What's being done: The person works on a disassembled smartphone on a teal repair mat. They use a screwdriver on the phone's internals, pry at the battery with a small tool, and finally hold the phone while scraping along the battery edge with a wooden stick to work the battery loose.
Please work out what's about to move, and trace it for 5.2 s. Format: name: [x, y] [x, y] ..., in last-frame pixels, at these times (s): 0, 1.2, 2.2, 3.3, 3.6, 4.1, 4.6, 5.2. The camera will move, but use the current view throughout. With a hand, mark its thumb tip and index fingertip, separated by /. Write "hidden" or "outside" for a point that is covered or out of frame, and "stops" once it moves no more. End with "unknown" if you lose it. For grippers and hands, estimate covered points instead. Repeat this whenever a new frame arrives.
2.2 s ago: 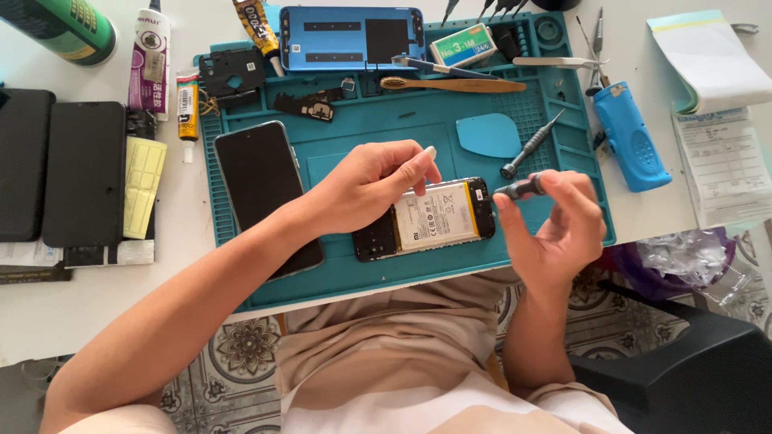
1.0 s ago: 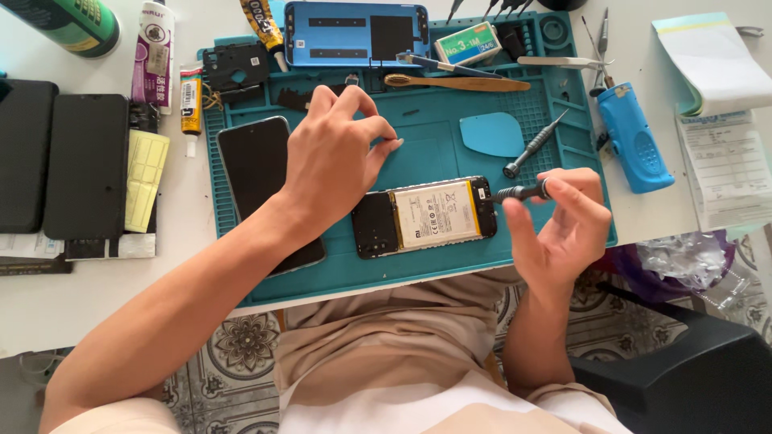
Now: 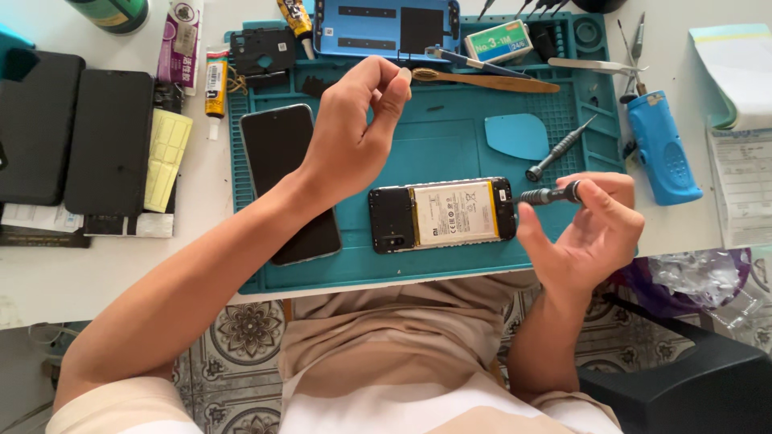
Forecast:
gray precision screwdriver: [545, 195] [540, 202] [547, 203] [548, 201] [544, 202] [515, 197] [510, 201] [508, 200]
left hand: [407, 80]/[398, 98] [432, 107]/[416, 128] [448, 137]/[437, 169] [452, 148]/[442, 175] [456, 151]/[446, 174] [456, 155]/[441, 184] stops
right hand: [519, 206]/[589, 193] [533, 212]/[580, 198] [532, 205]/[595, 197] [538, 205]/[594, 197] [560, 207]/[617, 214] [545, 212]/[586, 228] [539, 218]/[579, 233] [533, 216]/[574, 231]

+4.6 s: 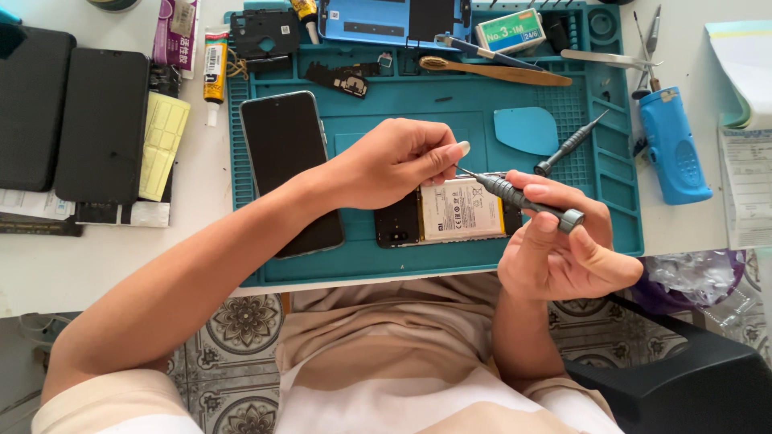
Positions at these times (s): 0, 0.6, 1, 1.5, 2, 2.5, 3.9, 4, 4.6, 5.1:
gray precision screwdriver: [516, 197] [514, 195] [513, 200] [430, 196] [425, 193] [425, 191] [389, 196] [386, 191] hidden hidden
opened smartphone with exposed battery: [448, 210] [449, 209] [447, 210] [420, 224] [411, 227] [406, 228] [420, 270] stops
left hand: [462, 150]/[443, 178] [463, 153]/[444, 178] [454, 130]/[460, 162] [454, 109]/[469, 125] [451, 101]/[470, 124] [451, 105]/[470, 126] [376, 16]/[425, 55] [368, 8]/[409, 48] [358, 19]/[389, 58] [393, 51]/[404, 76]
right hand: [546, 215]/[585, 231] [540, 213]/[580, 228] [541, 213]/[584, 226] [436, 195]/[468, 194] [430, 191]/[457, 189] [430, 191]/[454, 187] [398, 206]/[400, 188] [397, 201]/[394, 187] [404, 193]/[403, 187] [369, 160]/[415, 155]

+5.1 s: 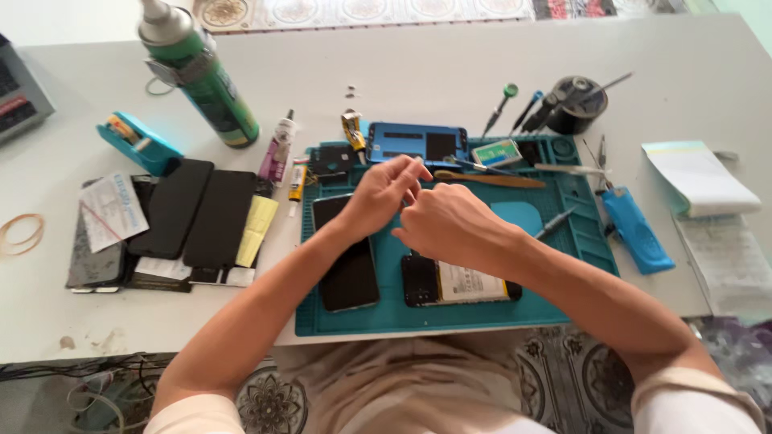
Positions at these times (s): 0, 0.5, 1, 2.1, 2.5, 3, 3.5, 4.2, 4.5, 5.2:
opened smartphone with exposed battery: [462, 280] [462, 280] [462, 280] [416, 209] [405, 205] [402, 206] [404, 208] stops
wooden toothbrush: [490, 180] [490, 180] [490, 180] [490, 180] [454, 176] [468, 148] [444, 151] [453, 155] [449, 159] [445, 175]
left hand: [418, 164]/[427, 181] [435, 173]/[441, 190] [436, 174]/[433, 193] [379, 161]/[438, 169] [388, 144]/[435, 158] [423, 163]/[436, 169] [413, 153]/[439, 165] [390, 156]/[448, 164] [391, 159]/[445, 170] [397, 163]/[449, 158]
right hand: [400, 242]/[437, 238] [447, 231]/[459, 221] [447, 246]/[470, 227] [421, 150]/[417, 153] [453, 185]/[456, 172] [458, 152]/[468, 142] [440, 152]/[434, 140] [448, 150]/[456, 170] [448, 158]/[477, 172] [445, 170]/[489, 172]

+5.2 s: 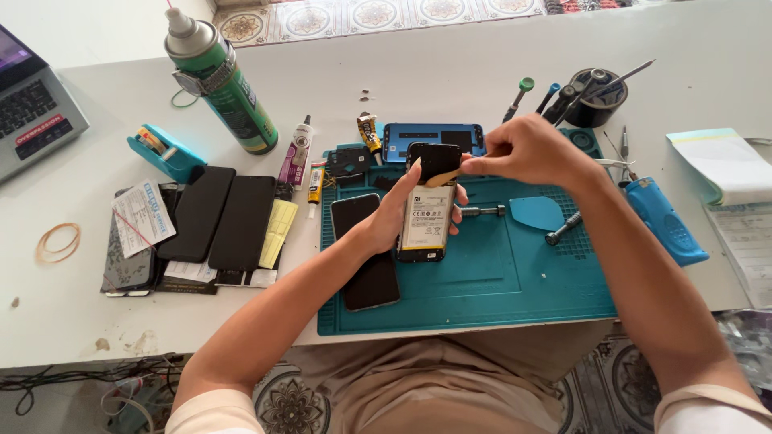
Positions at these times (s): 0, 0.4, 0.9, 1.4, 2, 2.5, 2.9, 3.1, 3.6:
wooden toothbrush: [462, 171] [454, 184] [451, 196] [446, 199] [451, 193] [455, 174] [450, 185] [453, 184] [461, 173]
left hand: [413, 163]/[465, 157] [416, 161]/[463, 178] [421, 158]/[465, 188] [420, 159]/[463, 186] [417, 164]/[462, 160] [416, 160]/[462, 162] [418, 159]/[461, 192] [416, 160]/[460, 186] [419, 158]/[464, 172]
right hand: [462, 169]/[506, 170] [447, 186]/[484, 182] [445, 197]/[491, 188] [445, 201]/[481, 193] [444, 196]/[481, 183] [450, 175]/[486, 173] [442, 190]/[474, 185] [445, 189]/[473, 179] [451, 174]/[483, 171]

